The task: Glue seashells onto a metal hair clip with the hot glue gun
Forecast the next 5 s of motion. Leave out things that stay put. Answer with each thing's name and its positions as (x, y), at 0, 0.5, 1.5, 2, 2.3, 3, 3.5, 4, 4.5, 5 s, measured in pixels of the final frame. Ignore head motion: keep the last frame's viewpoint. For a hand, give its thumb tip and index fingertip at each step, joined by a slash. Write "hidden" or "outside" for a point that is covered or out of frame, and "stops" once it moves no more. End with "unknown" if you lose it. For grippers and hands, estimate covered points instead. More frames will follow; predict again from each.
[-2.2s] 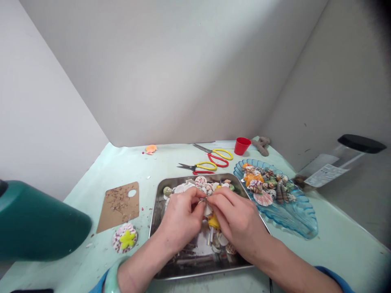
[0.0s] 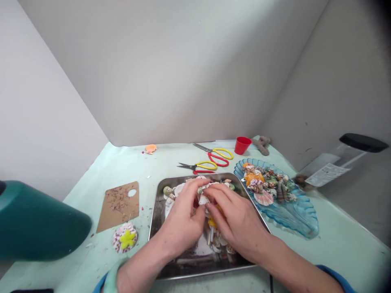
left hand: (203, 207)/(211, 184) (213, 201)/(206, 191) (213, 201)/(207, 199) (206, 203)/(209, 205) (205, 203)/(209, 205) (205, 203)/(207, 205) (201, 203)/(205, 204) (200, 203)/(205, 205) (201, 202)/(204, 206) (201, 200)/(205, 202)
right hand: (212, 205)/(204, 195) (214, 199)/(208, 194) (213, 201)/(207, 195) (212, 200)/(211, 206) (213, 199)/(211, 205) (216, 199)/(210, 202) (214, 202)/(209, 206) (216, 203)/(210, 207) (215, 203)/(212, 209) (216, 201)/(208, 200)

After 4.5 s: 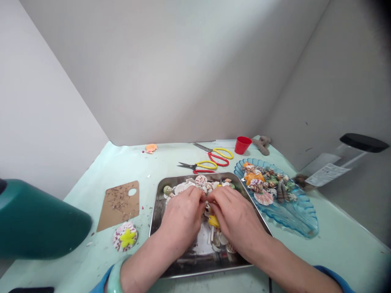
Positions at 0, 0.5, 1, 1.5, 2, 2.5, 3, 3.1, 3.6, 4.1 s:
right hand: (215, 202)/(211, 208) (215, 200)/(208, 199) (216, 200)/(208, 203) (215, 199)/(209, 198) (215, 200)/(208, 202) (215, 200)/(208, 202) (215, 199)/(209, 202) (215, 199)/(208, 202) (215, 198)/(210, 202) (216, 197)/(211, 200)

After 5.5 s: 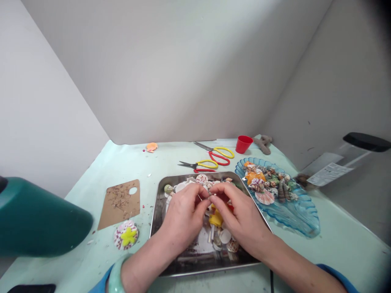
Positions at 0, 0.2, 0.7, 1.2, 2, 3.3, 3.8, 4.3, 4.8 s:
small white seashell piece: (209, 199) (208, 199) (208, 195) (208, 197) (210, 208) (210, 207) (209, 205) stops
left hand: (204, 201)/(207, 202) (203, 201)/(207, 202) (205, 198)/(207, 198) (206, 195)/(210, 193) (203, 201)/(209, 202) stops
right hand: (215, 196)/(211, 196) (215, 199)/(210, 201) (217, 196)/(212, 198) (215, 200)/(209, 197) (215, 199)/(210, 201) (217, 200)/(212, 204) stops

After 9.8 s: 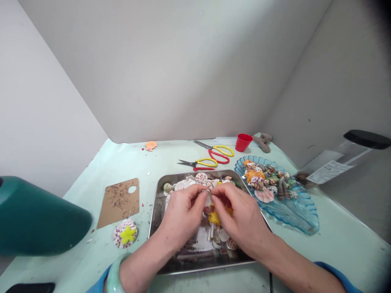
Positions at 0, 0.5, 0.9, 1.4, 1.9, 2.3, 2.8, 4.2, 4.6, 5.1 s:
left hand: (207, 194)/(214, 196) (207, 194)/(213, 197) (207, 196)/(212, 197) (207, 196)/(210, 200) (208, 194)/(215, 191) (206, 193)/(210, 195) (206, 194)/(208, 201) (206, 195)/(208, 196) (206, 197)/(209, 201) (206, 195)/(210, 195)

